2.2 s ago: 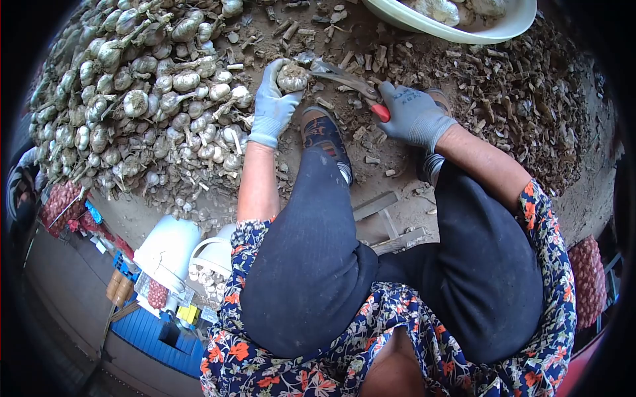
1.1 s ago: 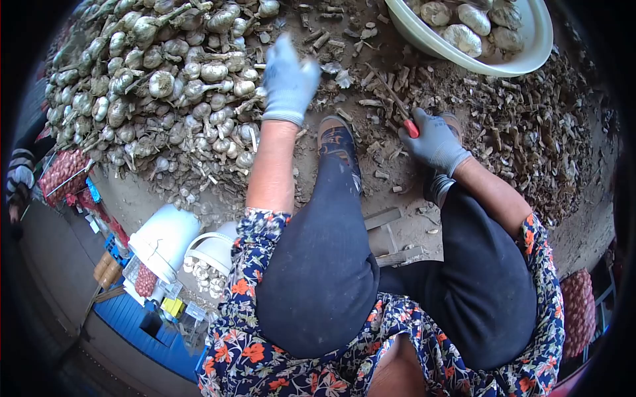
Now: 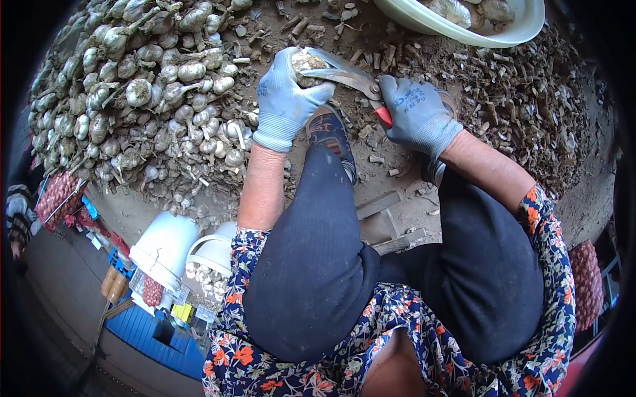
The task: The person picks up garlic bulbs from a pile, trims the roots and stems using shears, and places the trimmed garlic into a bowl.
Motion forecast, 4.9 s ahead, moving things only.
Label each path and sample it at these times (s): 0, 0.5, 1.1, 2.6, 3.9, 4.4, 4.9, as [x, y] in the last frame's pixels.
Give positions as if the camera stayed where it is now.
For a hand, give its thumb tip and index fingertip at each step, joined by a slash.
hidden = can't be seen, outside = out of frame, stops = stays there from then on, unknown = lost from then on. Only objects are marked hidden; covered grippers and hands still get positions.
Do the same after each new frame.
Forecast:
red-handled shears: [372, 89] [394, 88] [390, 93] [378, 86] [379, 93] [369, 95] [387, 93]
garlic bulb: [307, 65] [287, 57] [348, 14] hidden hidden hidden hidden
garlic bulb: [224, 84] [224, 84] [224, 84] [314, 62] [316, 75] [311, 67] outside
left hand: [331, 83]/[302, 51] [297, 65]/[290, 44] [376, 47]/[355, 6] [335, 81]/[318, 55] [336, 85]/[318, 62] [291, 53]/[312, 49] outside
right hand: [385, 112]/[393, 88] [396, 116]/[409, 113] [384, 113]/[396, 125] [389, 110]/[399, 85] [391, 115]/[400, 100] [362, 130]/[376, 130] [386, 121]/[397, 127]

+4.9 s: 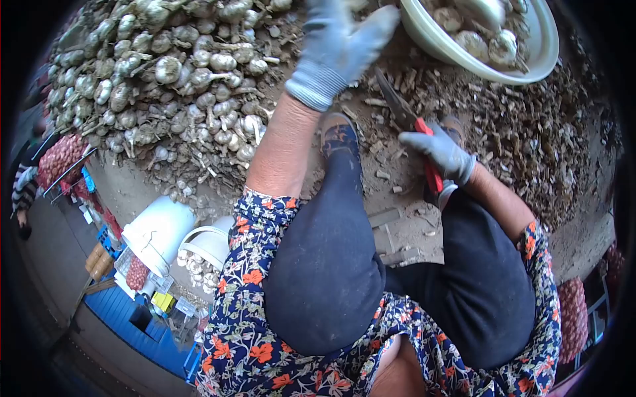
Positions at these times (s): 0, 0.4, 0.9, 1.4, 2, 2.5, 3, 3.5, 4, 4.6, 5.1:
red-handled shears: [405, 113] [405, 114] [387, 101] [402, 96] [410, 108] [405, 108] [408, 121] [407, 124] [399, 133] [373, 120] [391, 125]
garlic bulb: [483, 11] [485, 24] [485, 24] hidden hidden hidden hidden hidden hidden hidden hidden
garlic bulb: hidden [240, 38] [307, 56] [323, 62] [343, 77] [357, 76] hidden hidden hidden hidden hidden
small garlic bulb: hidden hidden hidden hidden [303, 69] [303, 69] [303, 69] outside hidden hidden hidden
garlic bulb: hidden hidden hidden hidden [299, 116] [299, 116] [299, 116] hidden hidden [327, 102] [300, 83]
left hand: [364, 15]/outside [256, 53]/[246, 34] [307, 61]/[308, 50] [335, 64]/[326, 52] [359, 97]/[346, 65] [382, 83]/[366, 67] [299, 83]/[286, 58] outside [301, 127]/[281, 103] [341, 109]/[324, 86] [299, 89]/[275, 77]
right hand: [401, 138]/[410, 146] [400, 139]/[410, 149] [388, 123]/[401, 108] [401, 115]/[413, 101] [413, 127]/[426, 105] [410, 128]/[421, 119] [414, 142]/[426, 135] [413, 145]/[424, 136] [408, 155]/[412, 145] [372, 144]/[385, 129] [392, 147]/[403, 142]

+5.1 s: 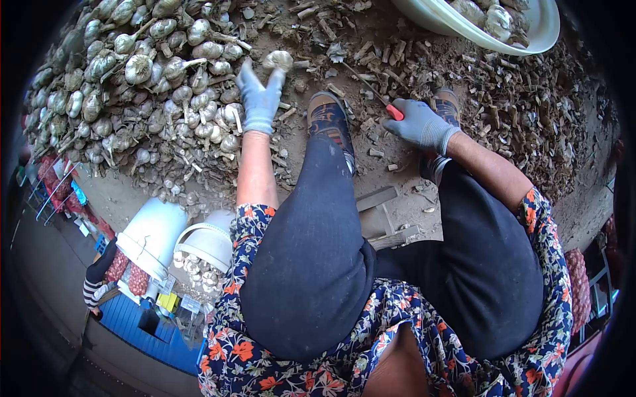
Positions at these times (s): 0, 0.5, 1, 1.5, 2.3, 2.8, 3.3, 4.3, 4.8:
red-handled shears: [383, 100] [389, 88] [392, 80] [402, 77] [409, 86] [405, 87] [392, 57] [382, 80] [387, 85]
garlic bulb: [278, 62] [330, 53] [378, 28] [426, 45] [424, 27] outside hidden hidden hidden
garlic bulb: hidden hidden hidden hidden hidden outside [307, 21] [325, 53] [337, 64]
left hand: [279, 70]/[252, 61] [326, 79]/[306, 43] [355, 62]/[310, 21] [359, 68]/[336, 37] [369, 64]/[353, 39] outside [319, 38]/[298, 6] [349, 77]/[327, 38] [355, 83]/[331, 45]
right hand: [385, 124]/[396, 117] [393, 110]/[402, 92] [397, 102]/[411, 82] [408, 101]/[417, 87] [410, 105]/[423, 97] [407, 111]/[420, 102] [399, 80]/[411, 66] [393, 102]/[402, 81] [401, 108]/[406, 85]

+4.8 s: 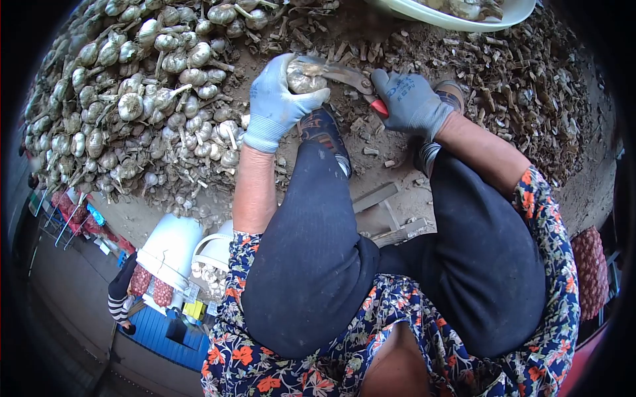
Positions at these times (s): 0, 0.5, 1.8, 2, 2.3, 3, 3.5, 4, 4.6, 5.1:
red-handled shears: [365, 85] [354, 92] [373, 87] [384, 81] [381, 65] [360, 75] [363, 89] [361, 79] [386, 74] [387, 85]
garlic bulb: [306, 75] [289, 66] outside hidden hidden hidden hidden hidden hidden hidden
purplish garlic bulb: outside outside outside outside [303, 13] [263, 74] [264, 69] [286, 58] hidden hidden
left hand: [327, 91]/[298, 57] [253, 63]/[287, 49] outside [299, 3]/outside [324, 23]/[294, 6] [242, 67]/[250, 91] [278, 73]/[267, 60] [316, 76]/[284, 41] outside [309, 76]/[293, 54]
right hand: [382, 106]/[384, 82] [357, 131]/[368, 128] [373, 114]/[383, 126] [378, 109]/[385, 118] [383, 85]/[395, 76] [364, 102]/[380, 96] [372, 112]/[383, 96] [374, 104]/[380, 76] [393, 95]/[407, 87] [395, 101]/[403, 90]

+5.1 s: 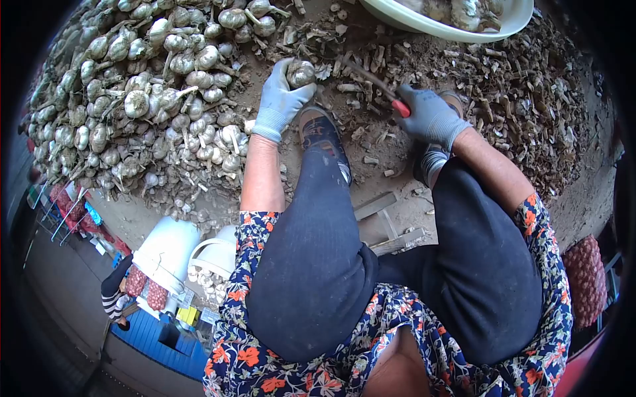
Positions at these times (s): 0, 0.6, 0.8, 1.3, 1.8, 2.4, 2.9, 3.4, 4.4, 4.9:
red-handled shears: [389, 94] [368, 85] [367, 84] [360, 93] [376, 94] [362, 67] [354, 68] [355, 81] [352, 69] [347, 77]
garlic bulb: [300, 73] [304, 70] [304, 70] [300, 70] outside hidden hidden hidden hidden hidden
large garlic bulb: hidden hidden hidden hidden hidden [274, 44] [292, 63] [297, 63] [349, 25] [366, 53]
left hand: [314, 84]/[299, 62] [325, 86]/[300, 55] [329, 82]/[307, 54] [287, 63]/[301, 52] outside [300, 53]/[263, 27] [310, 79]/[287, 42] [301, 75]/[297, 44] [349, 108]/[353, 103] [350, 126]/[355, 116]
right hand: [395, 110]/[403, 100] [377, 105]/[386, 76] [378, 104]/[386, 85] [359, 127]/[372, 130] [377, 121]/[390, 130] [371, 90]/[379, 69] [365, 91]/[376, 72] [350, 117]/[364, 120] [341, 87]/[342, 96] [332, 100]/[327, 105]

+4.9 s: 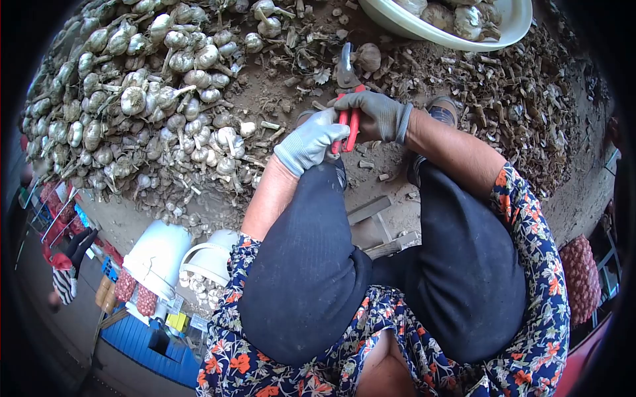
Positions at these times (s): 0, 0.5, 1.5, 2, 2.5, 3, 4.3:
red-handled shears: [348, 81] [360, 96] [386, 93] [388, 93] [374, 97] [390, 105] [367, 77]
large garlic bulb: [368, 58] [368, 58] [314, 65] [286, 63] [312, 64] outside hidden
garlic bulb: hidden hidden [265, 7] [265, 7] [265, 7] [265, 7] [270, 36]
left hand: [350, 129]/[354, 120] [366, 162]/[367, 138] [319, 77]/[311, 45] [305, 75]/[287, 46] [324, 80]/[307, 48] [453, 17]/outside [279, 35]/[267, 31]
right hand: [333, 103]/[327, 108] [363, 121]/[353, 121] [395, 117]/[401, 94] [390, 118]/[400, 106] [371, 123]/[384, 121] [383, 128]/[395, 135] [361, 103]/[376, 106]

